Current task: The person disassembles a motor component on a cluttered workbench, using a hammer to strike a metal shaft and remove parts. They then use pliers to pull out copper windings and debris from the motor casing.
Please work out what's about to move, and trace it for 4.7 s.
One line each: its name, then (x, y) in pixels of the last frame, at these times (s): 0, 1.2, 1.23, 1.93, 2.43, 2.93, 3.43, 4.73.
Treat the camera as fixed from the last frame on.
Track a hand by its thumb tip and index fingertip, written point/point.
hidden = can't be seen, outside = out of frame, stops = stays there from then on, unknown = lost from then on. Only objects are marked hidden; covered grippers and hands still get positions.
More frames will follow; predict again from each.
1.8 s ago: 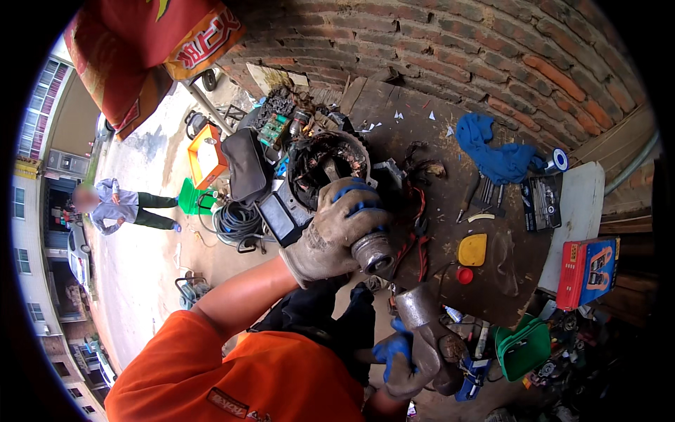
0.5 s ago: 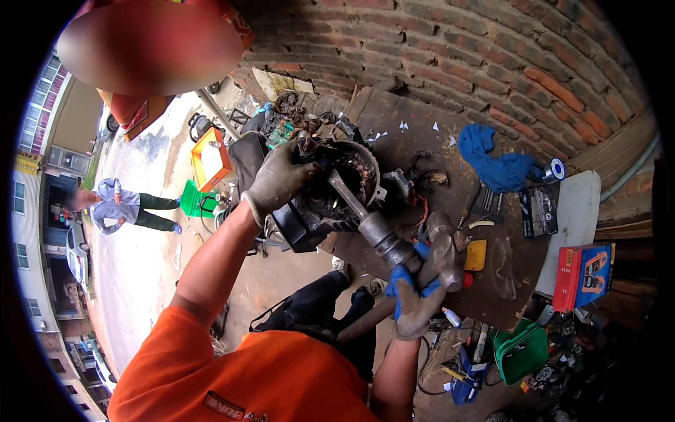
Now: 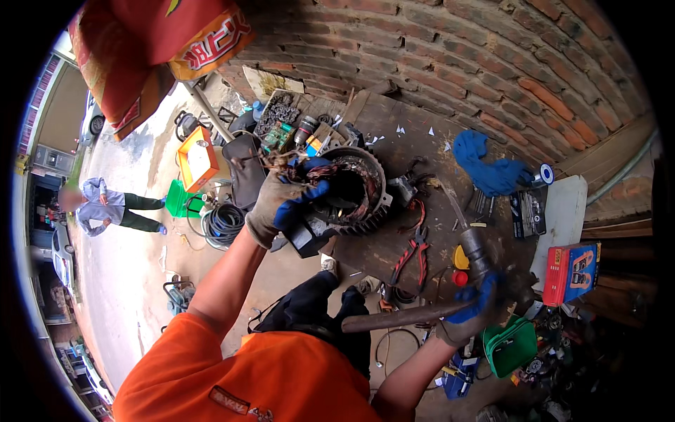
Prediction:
steel hammer with dark handle: (464, 306) (475, 185) (473, 184) (453, 186) stops
chisel with thick cylindrical metal grip: (471, 241) (427, 193) stops
round finned motor casing: (346, 192) (353, 191) (352, 191) (354, 193) (352, 191) (354, 189) (362, 191) (361, 193)
tangled burnt winding with lead wires: (290, 164) (303, 154) (301, 154) (289, 164) (284, 155) (268, 153) (272, 162) (254, 214)
short copper winding piece: hidden hidden hidden (377, 193) (363, 219) hidden hidden hidden
left hand: (322, 188)/(325, 165) (328, 198)/(332, 162) (329, 198)/(333, 163) (331, 206)/(336, 180) (337, 201)/(342, 175) (326, 193)/(341, 171) (320, 207)/(334, 191) (304, 218)/(306, 197)
right hand: (495, 282)/(491, 273) (465, 183)/(480, 185) (464, 183)/(478, 185) (364, 197)/(390, 204) (346, 224)/(362, 233) (337, 219)/(368, 199) (320, 238)/(351, 204) (443, 182)/(461, 184)

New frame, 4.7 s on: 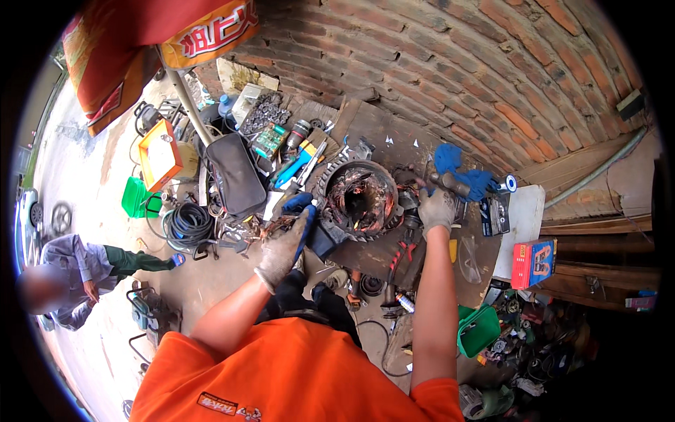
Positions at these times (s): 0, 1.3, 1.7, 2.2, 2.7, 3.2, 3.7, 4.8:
tangled burnt winding with lead wires: (269, 226) (330, 118) stops
bright copper winding bundle: hidden hidden hidden (351, 210) (341, 210) (308, 218) (326, 236) (333, 177)
left hand: (303, 224)/(304, 204) (345, 156)/(328, 145) (342, 153)/(330, 149) (330, 168)/(320, 157) (324, 220)/(326, 198) (315, 230)/(310, 205) (323, 246)/(323, 217) (333, 193)/(325, 182)
right hand: (424, 189)/(437, 190) (358, 182)/(373, 177) (360, 207)/(376, 209) (362, 203)/(374, 202) (374, 193)/(382, 192) (358, 188)/(382, 161) (346, 217)/(358, 213) (356, 195)/(375, 198)

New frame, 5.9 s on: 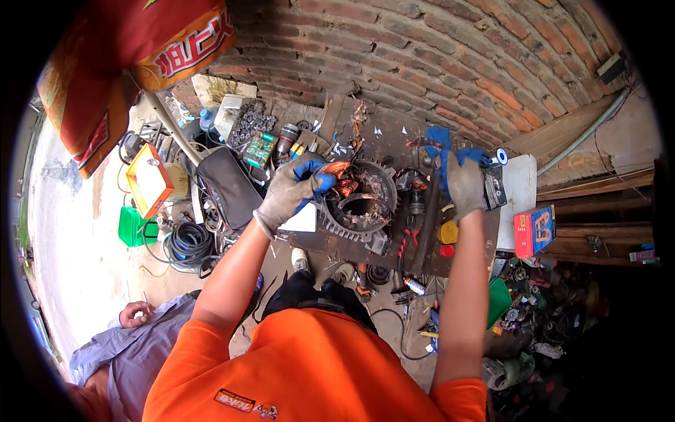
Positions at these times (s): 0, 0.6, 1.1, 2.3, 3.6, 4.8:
bright copper winding bundle: (334, 169) (330, 201) (333, 227) (343, 210) hidden hidden
left hand: (328, 180)/(329, 173) (330, 219)/(311, 179) (313, 226)/(316, 207) (327, 220)/(312, 191) (330, 219)/(311, 185) (327, 181)/(328, 162)
right hand: (442, 160)/(447, 161) (411, 179)/(410, 172) (343, 245)/(349, 222) (354, 222)/(353, 219) (340, 202)/(350, 191) (333, 195)/(346, 186)

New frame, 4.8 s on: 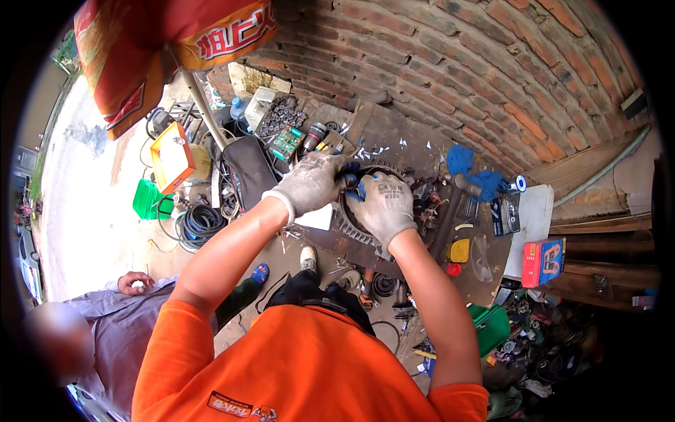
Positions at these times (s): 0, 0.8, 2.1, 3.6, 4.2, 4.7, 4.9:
curved copper winding strand: (351, 181) (347, 177) (350, 180) (407, 257) (438, 181) hidden hidden
left hand: (349, 182)/(352, 163) (334, 155)/(335, 153) (357, 169)/(354, 148) (379, 278)/(393, 255) (315, 217)/(319, 183) (348, 177)/(359, 158) (351, 181)/(361, 162)
right hand: (352, 196)/(366, 189) (355, 205)/(363, 201) (352, 202)/(362, 198) (414, 258)/(416, 253) (442, 187)/(454, 173) (387, 210)/(405, 191) (390, 190)/(398, 176)

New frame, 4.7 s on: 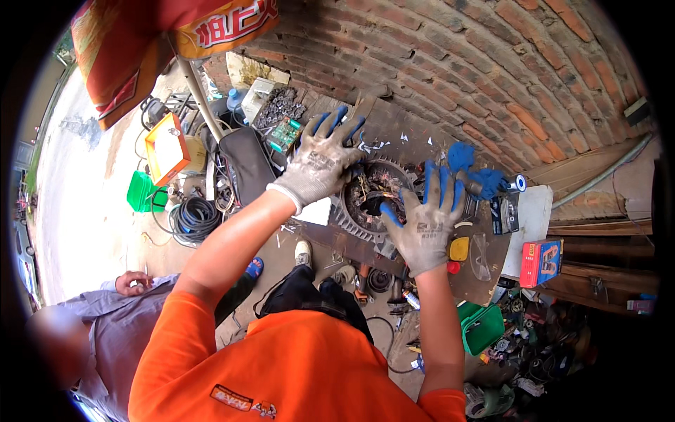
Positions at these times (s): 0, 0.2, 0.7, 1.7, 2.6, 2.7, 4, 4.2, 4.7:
round finned motor casing: (376, 197) (375, 200) (373, 203) (374, 199) (361, 201) (362, 201) (366, 196) stops
tangled burnt winding with lead wires: hidden hidden hidden (417, 202) (393, 175) (392, 175) (395, 185) (411, 191) (411, 191)
left hand: (348, 172)/(361, 152) (352, 176)/(363, 157) (363, 197)/(365, 152) (338, 179)/(342, 164) (336, 174)/(336, 162) (332, 172)/(328, 160) (338, 118)/(343, 113) (318, 137)/(314, 112) (272, 226)/(269, 206)
right hand: (389, 208)/(407, 189) (392, 186)/(400, 172) (381, 187)/(392, 178) (391, 210)/(425, 184) (387, 146)/(396, 151) (388, 146)/(396, 152) (431, 232)/(443, 218) (428, 227)/(449, 216) (456, 222)/(459, 217)

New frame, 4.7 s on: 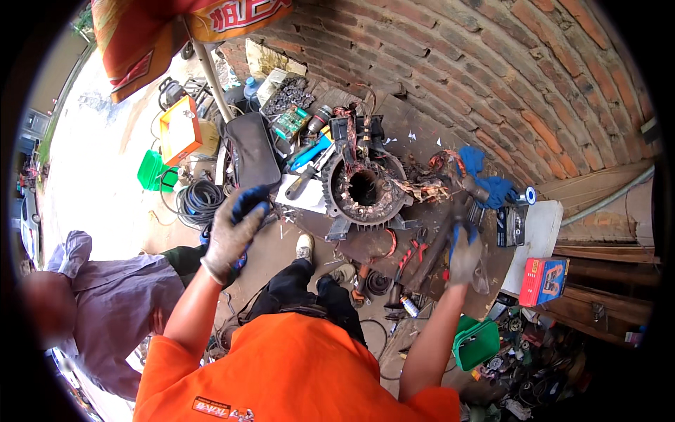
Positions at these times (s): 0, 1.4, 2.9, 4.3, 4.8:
steel hammer with dark handle: (462, 202) (464, 203) (429, 310) (447, 318) (443, 323)
chisel with thick cylindrical metal grip: hidden (386, 239) (365, 224) (367, 217) (364, 226)
left hand: (263, 210)/(263, 190) (386, 279)/(421, 251) (393, 268)/(412, 235) (397, 262)/(415, 231) (390, 267)/(411, 242)
right hand: (458, 227)/(462, 222) (451, 208)/(468, 204) (407, 311)/(426, 301) (424, 317)/(436, 306) (421, 325)/(431, 314)

